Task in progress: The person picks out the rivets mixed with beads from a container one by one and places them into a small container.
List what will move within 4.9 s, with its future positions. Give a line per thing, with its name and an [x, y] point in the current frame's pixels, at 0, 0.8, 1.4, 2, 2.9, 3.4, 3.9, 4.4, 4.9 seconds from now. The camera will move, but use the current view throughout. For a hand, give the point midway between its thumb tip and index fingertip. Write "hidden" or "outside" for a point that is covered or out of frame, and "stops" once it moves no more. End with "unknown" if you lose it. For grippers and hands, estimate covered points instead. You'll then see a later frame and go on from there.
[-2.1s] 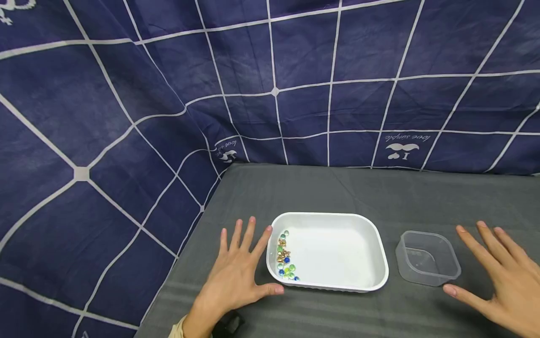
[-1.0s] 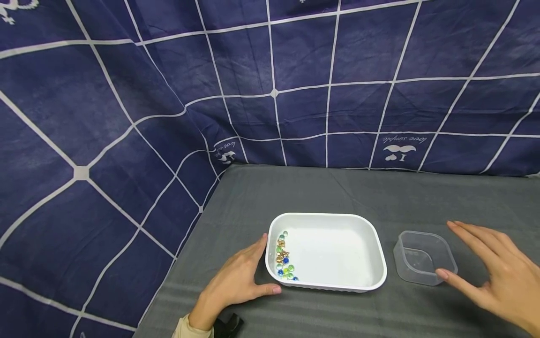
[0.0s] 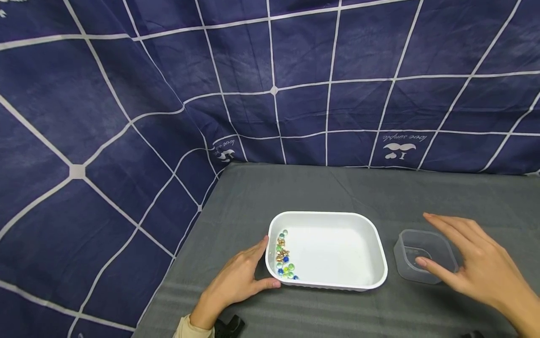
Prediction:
right hand: [420, 244] [407, 235] [391, 232] [374, 231] [356, 223] [350, 223] [342, 220] [335, 215] [327, 211]

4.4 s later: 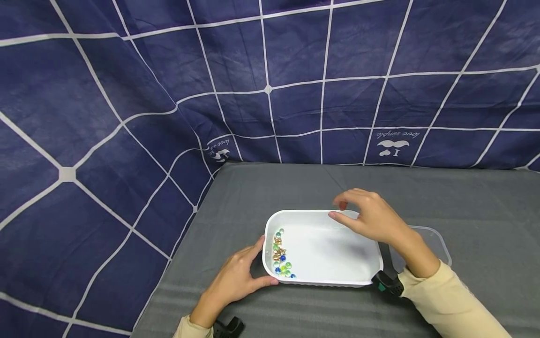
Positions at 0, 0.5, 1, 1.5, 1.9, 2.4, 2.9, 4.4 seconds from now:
right hand: [331, 213] [323, 209] [314, 206] [304, 207] [294, 207] [282, 210] [277, 212] [285, 256]

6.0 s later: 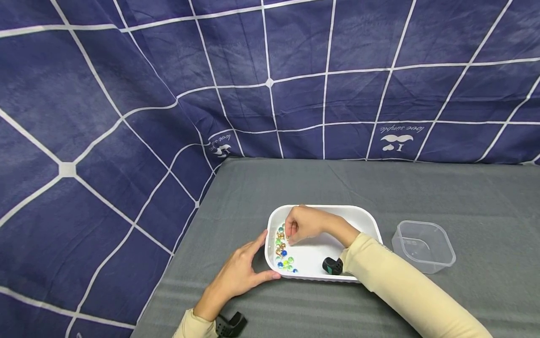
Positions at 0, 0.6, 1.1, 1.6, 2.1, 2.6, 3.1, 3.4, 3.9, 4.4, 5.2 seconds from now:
small gold rivet: [287, 241] [289, 234] [292, 227] [298, 222] [312, 218] [331, 217] [350, 214] [362, 209] [389, 205] [429, 200] [419, 262]
right hand: [288, 244] [289, 238] [291, 232] [296, 228] [310, 224] [329, 223] [346, 221] [359, 217] [388, 212] [430, 209] [441, 213]

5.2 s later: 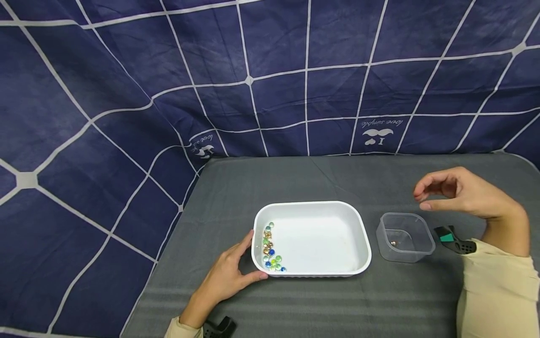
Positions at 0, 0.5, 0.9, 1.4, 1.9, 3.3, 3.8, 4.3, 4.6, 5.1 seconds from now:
right hand: [421, 204] [417, 204] [410, 205] [396, 206] [391, 205] [331, 205] [313, 206] [295, 205] [283, 206] [273, 216]

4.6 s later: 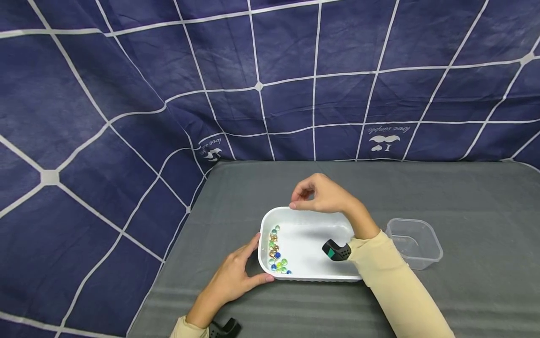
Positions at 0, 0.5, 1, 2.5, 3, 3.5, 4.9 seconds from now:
small gold rivet: hidden [277, 248] [277, 248] [278, 248] [278, 248] [278, 245] [285, 226]
right hand: [291, 209] [280, 218] [277, 231] [277, 255] [277, 254] [278, 252] [283, 232]

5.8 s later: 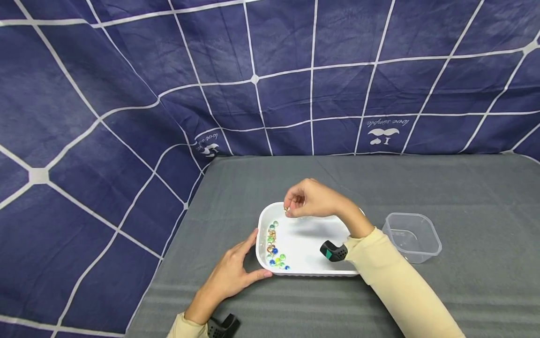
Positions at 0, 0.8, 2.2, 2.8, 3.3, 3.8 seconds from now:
small gold rivet: [287, 209] [304, 212] [352, 202] [378, 197] [399, 193] [415, 192]
right hand: [286, 215] [303, 217] [353, 208] [379, 203] [401, 199] [417, 198]

